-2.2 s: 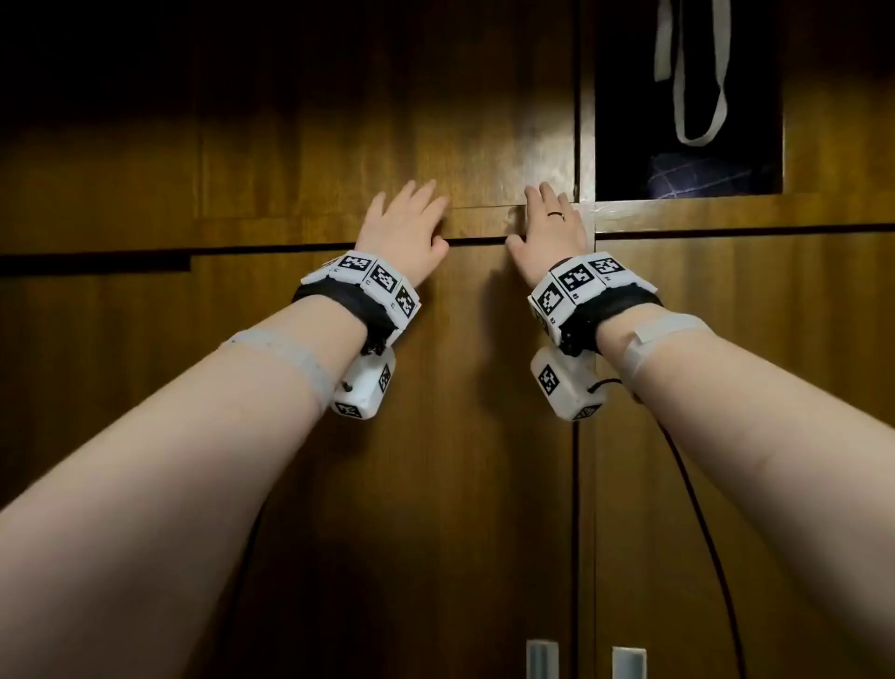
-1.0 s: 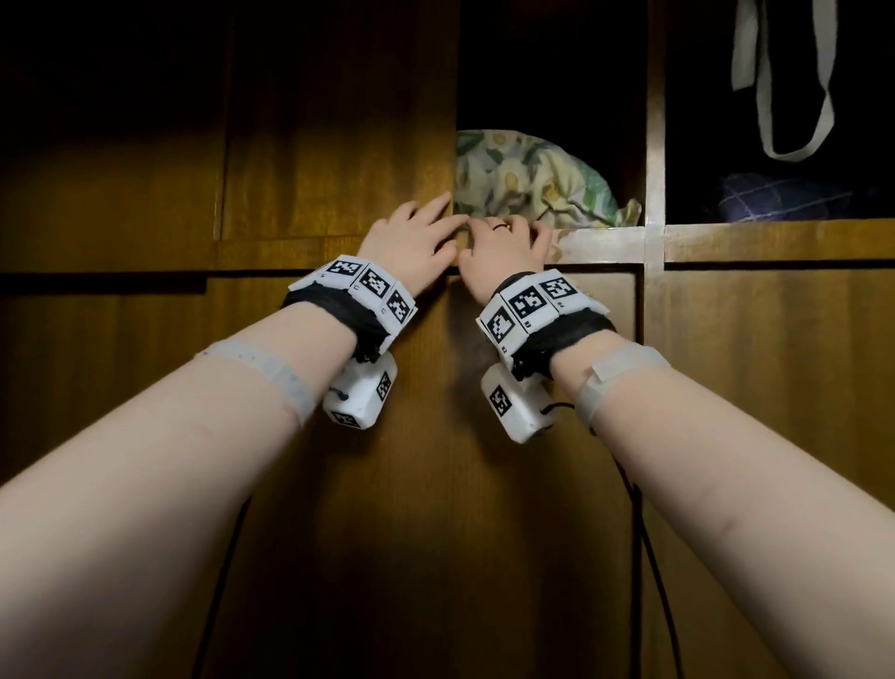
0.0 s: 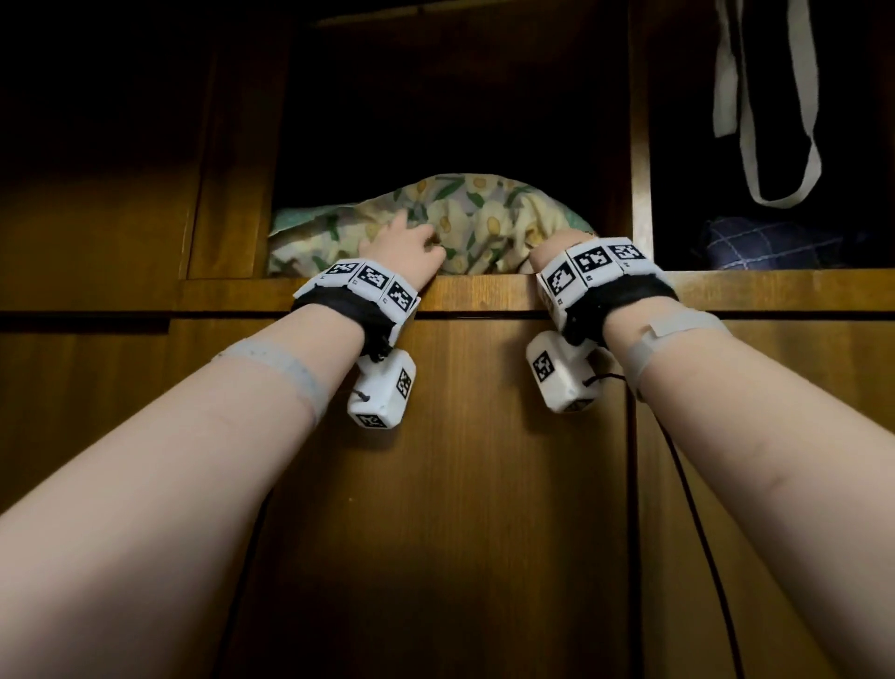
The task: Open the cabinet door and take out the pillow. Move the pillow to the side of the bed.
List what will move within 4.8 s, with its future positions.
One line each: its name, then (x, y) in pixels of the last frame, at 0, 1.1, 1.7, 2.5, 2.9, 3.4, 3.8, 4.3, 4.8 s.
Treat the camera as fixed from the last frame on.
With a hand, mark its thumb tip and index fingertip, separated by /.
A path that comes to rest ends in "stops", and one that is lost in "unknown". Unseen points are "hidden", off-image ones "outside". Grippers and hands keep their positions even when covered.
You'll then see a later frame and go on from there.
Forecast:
green and floral pillow: (454, 227) (399, 189) hidden hidden (73, 476) (130, 491) outside hidden outside
left hand: (436, 248)/(433, 233) (397, 244)/(398, 251) (296, 287)/(304, 289) (183, 381)/(237, 365) (298, 323)/(199, 273) (275, 391)/(178, 287) (215, 379)/(196, 396) outside outside
right hand: (536, 259)/(552, 250) (482, 241)/(523, 189) (382, 288)/(436, 299) (463, 333)/(496, 321) (465, 306)/(551, 253) (446, 417)/(529, 363) (439, 475)/(502, 486) (304, 573)/(375, 566) (214, 357)/(231, 327)

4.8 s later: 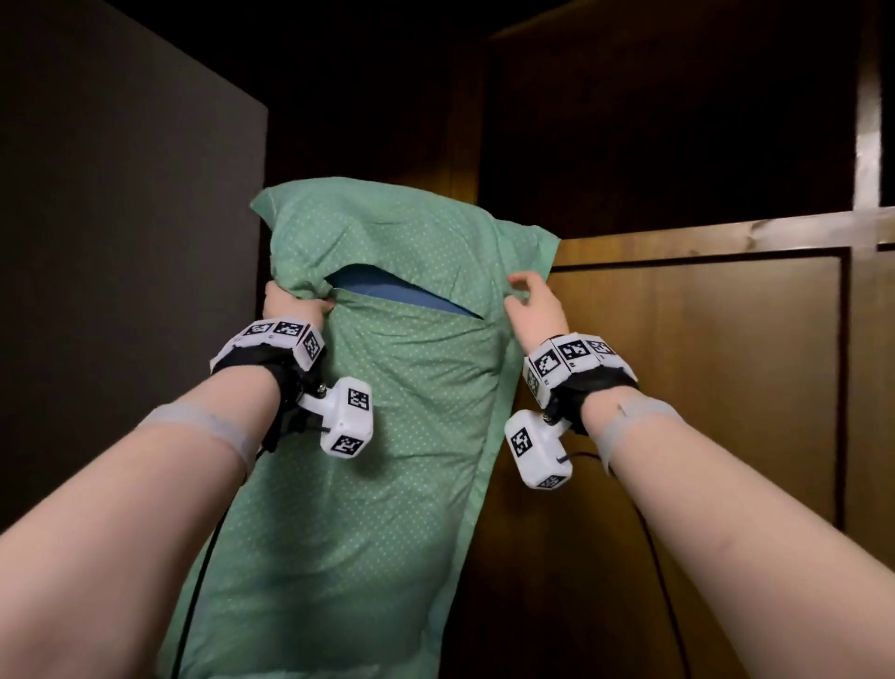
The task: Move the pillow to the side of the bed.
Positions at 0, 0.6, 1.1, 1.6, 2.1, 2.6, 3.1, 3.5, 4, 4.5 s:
wooden sliding cabinet door: (466, 126) (466, 126) (468, 172) (515, 153) (589, 135) (651, 126) (654, 185) hidden hidden hidden
green and floral pillow: (380, 434) (363, 416) (354, 416) (382, 422) (461, 443) (496, 470) (458, 625) outside hidden hidden
left hand: (334, 299)/(287, 291) (315, 327)/(287, 325) (313, 327)/(288, 318) (331, 334)/(307, 327) (421, 329)/(399, 323) (442, 345)/(415, 344) (422, 442)/(395, 435) outside unknown
right hand: (509, 297)/(509, 280) (459, 253)/(464, 239) (454, 248)/(469, 227) (509, 243)/(536, 212) (590, 227)/(613, 217) (670, 233)/(694, 215) (578, 408)/(622, 431) (481, 588)/(481, 612) outside unknown

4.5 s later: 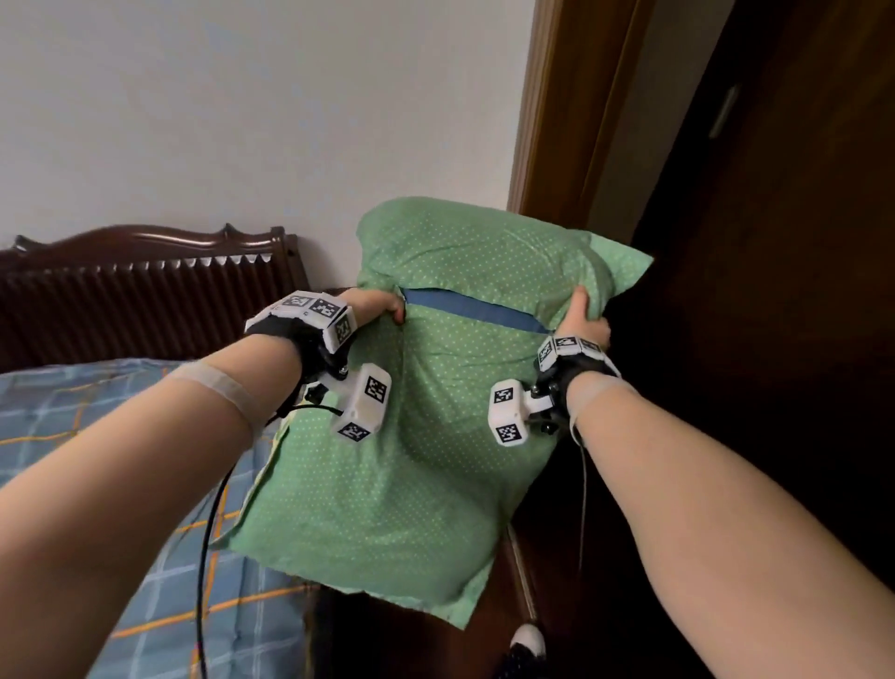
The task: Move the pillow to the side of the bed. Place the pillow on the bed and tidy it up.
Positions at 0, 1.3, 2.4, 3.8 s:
green and floral pillow: (441, 406) (110, 306) (118, 357) (162, 379)
left hand: (398, 324)/(395, 321) (65, 311)/outside (33, 348)/(32, 351) (87, 399)/(36, 423)
right hand: (581, 280)/(585, 313) (110, 185)/(115, 177) (177, 326)/(185, 323) (187, 320)/(193, 324)

